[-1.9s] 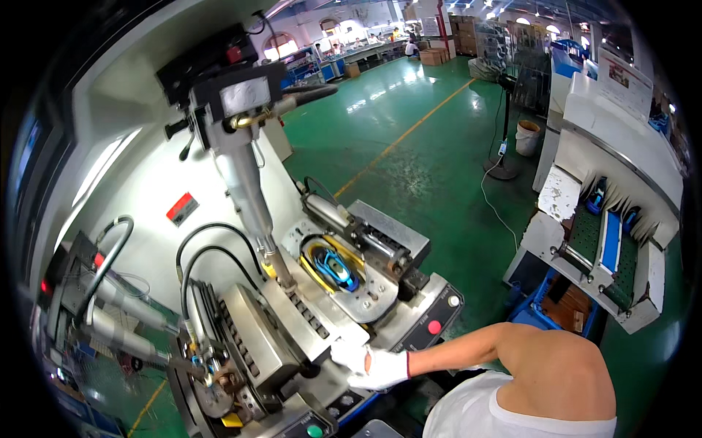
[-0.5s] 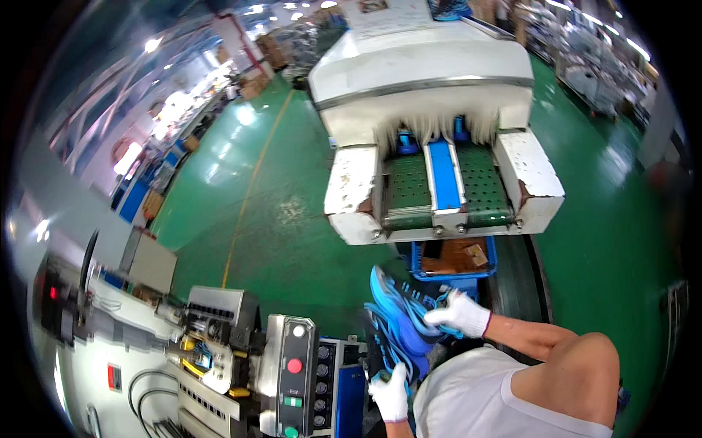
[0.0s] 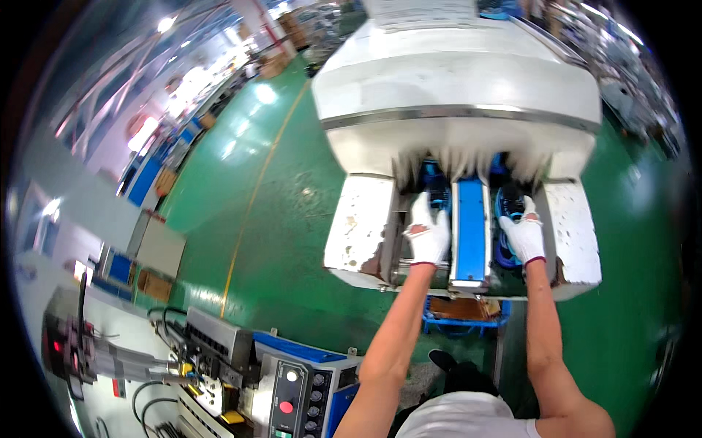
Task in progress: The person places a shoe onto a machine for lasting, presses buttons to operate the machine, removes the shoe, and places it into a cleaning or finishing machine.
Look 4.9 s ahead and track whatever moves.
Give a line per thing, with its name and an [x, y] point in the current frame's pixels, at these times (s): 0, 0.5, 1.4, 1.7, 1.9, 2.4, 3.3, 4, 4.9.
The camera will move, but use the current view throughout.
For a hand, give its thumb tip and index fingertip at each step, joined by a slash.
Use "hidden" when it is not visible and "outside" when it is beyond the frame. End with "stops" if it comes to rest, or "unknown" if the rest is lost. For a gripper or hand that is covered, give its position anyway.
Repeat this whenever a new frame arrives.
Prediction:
black and blue sneaker: [509, 219] [506, 200] [506, 200] [506, 200] [506, 200] [506, 200] [506, 200] [506, 200] hidden
left hand: [444, 214]/[424, 195] [363, 433]/[363, 433] outside outside outside outside outside outside outside
right hand: [503, 219]/[527, 199] [386, 348]/[382, 345] outside outside outside outside outside outside outside

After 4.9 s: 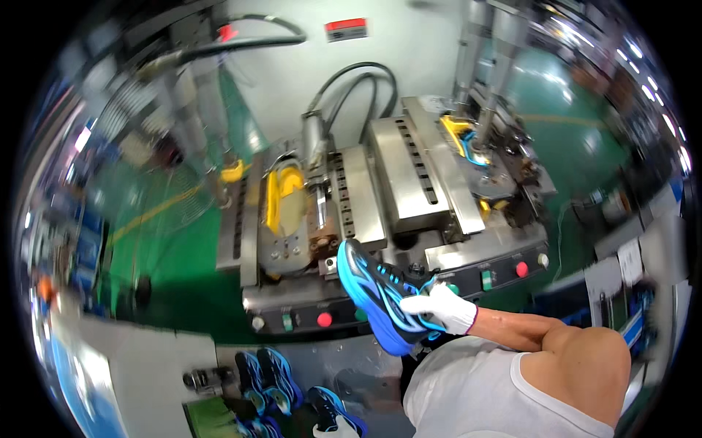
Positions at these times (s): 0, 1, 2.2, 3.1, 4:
black and blue sneaker: [333, 412] [346, 424] [367, 426] stops
black and blue sneaker: [473, 148] [473, 148] [473, 148] [473, 148] [456, 277]
black and blue sneaker: [384, 298] [301, 186] [273, 195] stops
black and blue sneaker: hidden outside outside [537, 279] [484, 161]
left hand: [338, 418]/[317, 424] [363, 422]/[359, 431] outside [467, 195]/[446, 181] [419, 319]/[409, 304]
right hand: [397, 306]/[389, 301] [280, 184]/[286, 186] [375, 416]/[353, 396] [532, 299]/[538, 309] [465, 169]/[467, 167]

